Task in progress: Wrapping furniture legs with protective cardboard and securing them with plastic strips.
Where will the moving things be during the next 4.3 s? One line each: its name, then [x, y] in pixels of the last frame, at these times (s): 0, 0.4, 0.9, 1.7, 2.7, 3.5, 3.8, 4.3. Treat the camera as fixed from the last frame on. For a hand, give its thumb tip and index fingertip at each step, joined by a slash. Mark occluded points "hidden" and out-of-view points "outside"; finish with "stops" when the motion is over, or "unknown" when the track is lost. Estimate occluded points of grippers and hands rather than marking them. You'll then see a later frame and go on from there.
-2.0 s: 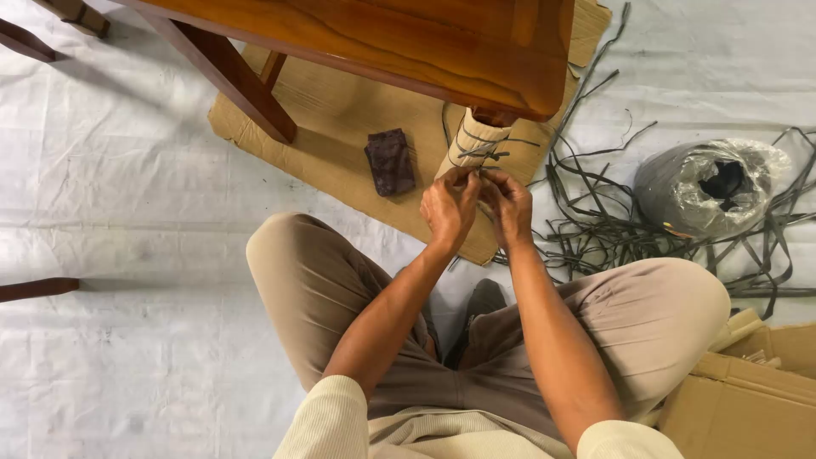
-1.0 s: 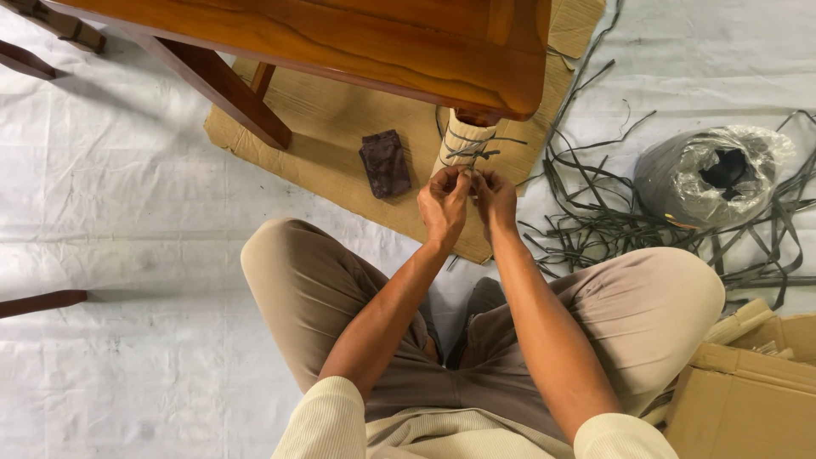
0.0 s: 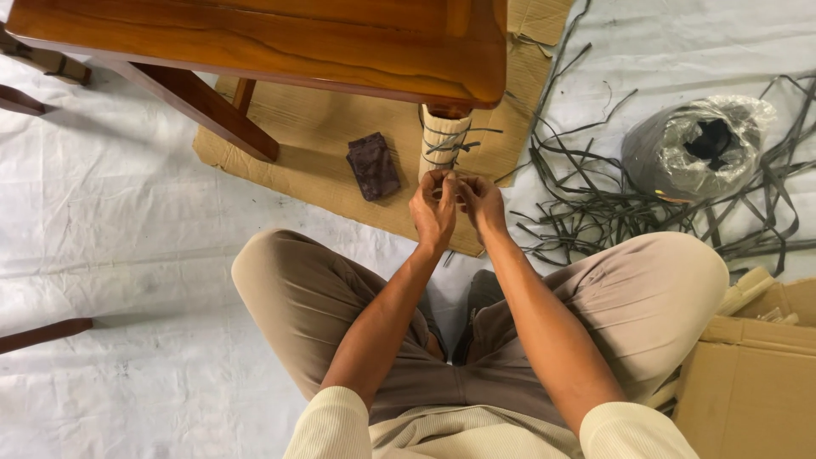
dark plastic tie strip: [454, 173] [451, 151] stops
dark plastic tie strip: hidden hidden [489, 228] [507, 233] [492, 188] [496, 188] [492, 184] [468, 180]
left hand: [450, 174]/[452, 175] [469, 193]/[466, 192] [479, 230]/[478, 224] [481, 234]/[479, 228] [492, 189]/[493, 202] [464, 171]/[469, 177] [461, 168]/[467, 180] [444, 166]/[449, 177]
right hand: [459, 177]/[458, 184] [481, 196]/[482, 198] [495, 228]/[497, 226] [535, 242]/[544, 229] [516, 183]/[502, 183] [529, 205]/[532, 204] [551, 176]/[559, 162] [490, 187]/[486, 192]

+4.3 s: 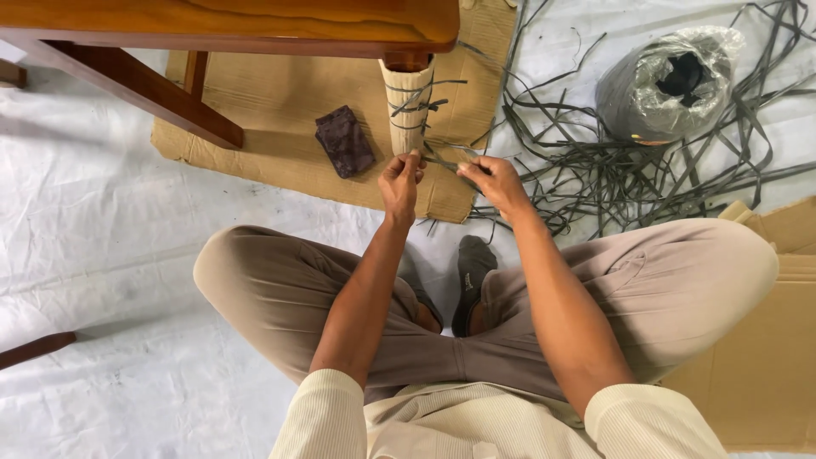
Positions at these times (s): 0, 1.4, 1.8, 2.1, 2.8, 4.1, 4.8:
dark plastic tie strip: [440, 162] [418, 155] [411, 156] [408, 149] [413, 150] [418, 159] [422, 161]
left hand: [414, 151]/[421, 162] [392, 139]/[388, 136] [391, 148]/[386, 150] [385, 147]/[382, 154] [404, 152]/[405, 158] [416, 156]/[417, 159] [419, 156]/[420, 158]
right hand: [462, 166]/[459, 173] [466, 123]/[464, 129] [452, 131]/[455, 140] [445, 138]/[443, 146] [430, 156]/[429, 160] [415, 170]/[420, 155] [429, 159]/[430, 169]

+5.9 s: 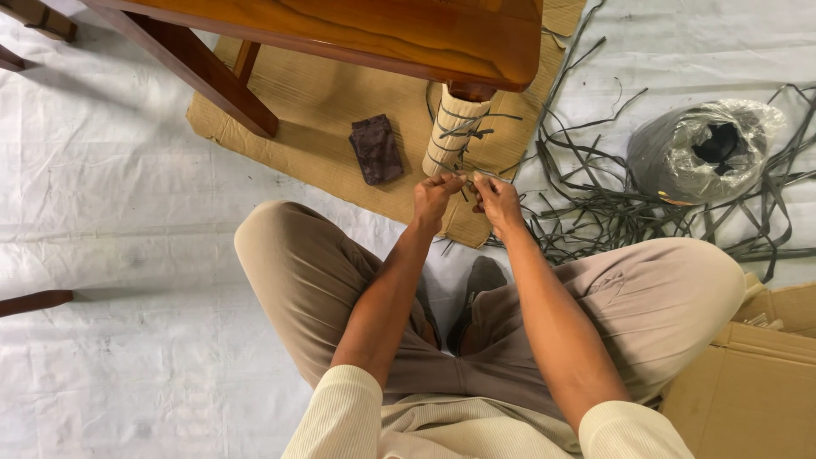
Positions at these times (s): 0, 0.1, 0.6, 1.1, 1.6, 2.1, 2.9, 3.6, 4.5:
right hand: [475, 175]/[472, 191] [477, 174]/[473, 192] [471, 181]/[472, 182] [478, 173]/[473, 191] [474, 181]/[473, 178] [478, 174]/[473, 188] [477, 173]/[473, 182] [475, 167]/[476, 166] [457, 167]/[463, 166]

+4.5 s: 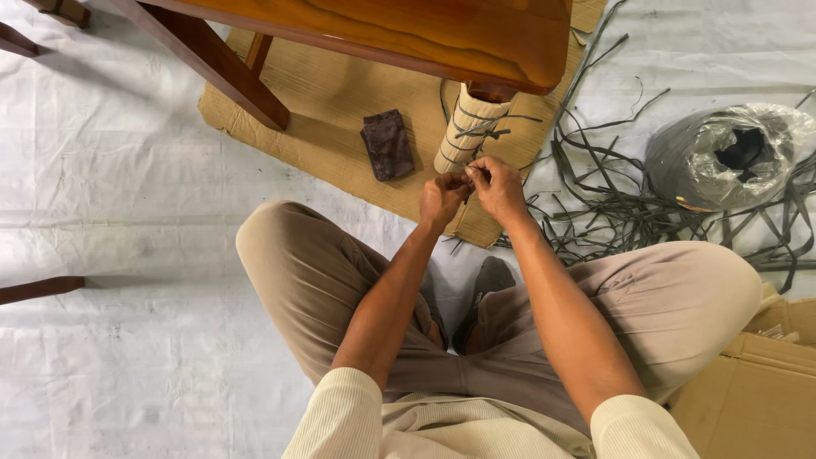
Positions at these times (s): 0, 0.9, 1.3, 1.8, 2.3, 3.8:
left hand: [470, 185]/[467, 181] [459, 176]/[463, 178] [462, 170]/[463, 175] [464, 178]/[463, 170] [470, 178]/[464, 180] [468, 185]/[466, 184]
right hand: [468, 167]/[473, 166] [477, 173]/[479, 169] [473, 170]/[477, 168] [473, 169]/[472, 166] [480, 179]/[473, 171] [485, 165]/[483, 165]

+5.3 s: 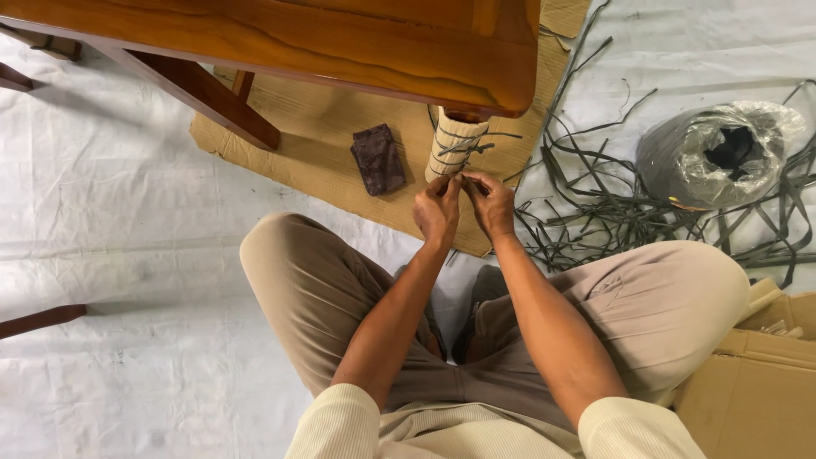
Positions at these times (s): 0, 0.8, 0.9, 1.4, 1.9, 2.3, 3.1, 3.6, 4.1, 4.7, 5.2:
left hand: [455, 176]/[449, 178] [453, 176]/[448, 181] [451, 177]/[448, 181] [450, 175]/[449, 181] [450, 175]/[448, 181] [448, 176]/[445, 180] [446, 178]/[456, 180] [460, 189]/[470, 187] [460, 180]/[458, 175] stops
right hand: [464, 181]/[464, 173] [462, 184]/[463, 175] [463, 185]/[463, 175] [465, 174]/[467, 174] [462, 175]/[459, 175] [462, 178]/[460, 170] [464, 179]/[462, 171] [470, 169]/[465, 178] stops

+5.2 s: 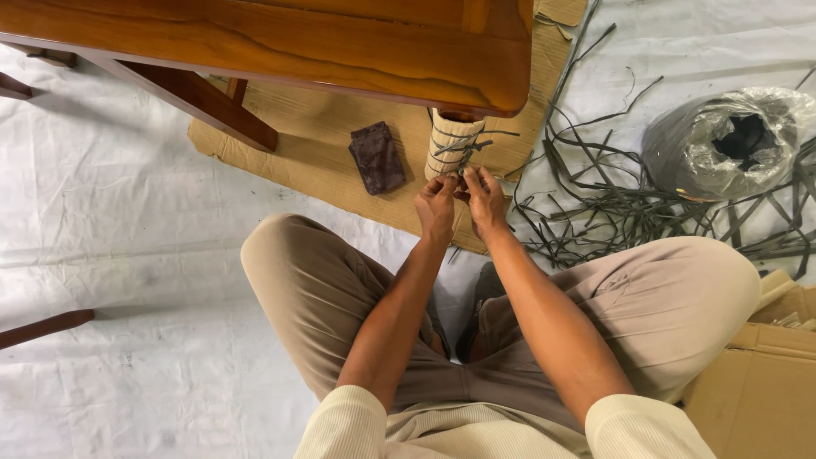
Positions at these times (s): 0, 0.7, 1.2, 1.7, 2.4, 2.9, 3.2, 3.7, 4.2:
left hand: [452, 174]/[457, 180] [452, 184]/[448, 181] [452, 184]/[448, 183] [450, 182]/[448, 186] [446, 183]/[444, 185] [446, 182]/[444, 186] [447, 186]/[444, 183] [466, 200]/[462, 198] [477, 207]/[473, 207]
right hand: [468, 167]/[461, 171] [460, 172]/[461, 182] [457, 174]/[460, 176] [456, 175]/[462, 179] [465, 177]/[472, 174] [465, 170]/[470, 171] [465, 172]/[469, 175] [475, 185]/[478, 190] [499, 203]/[503, 205]

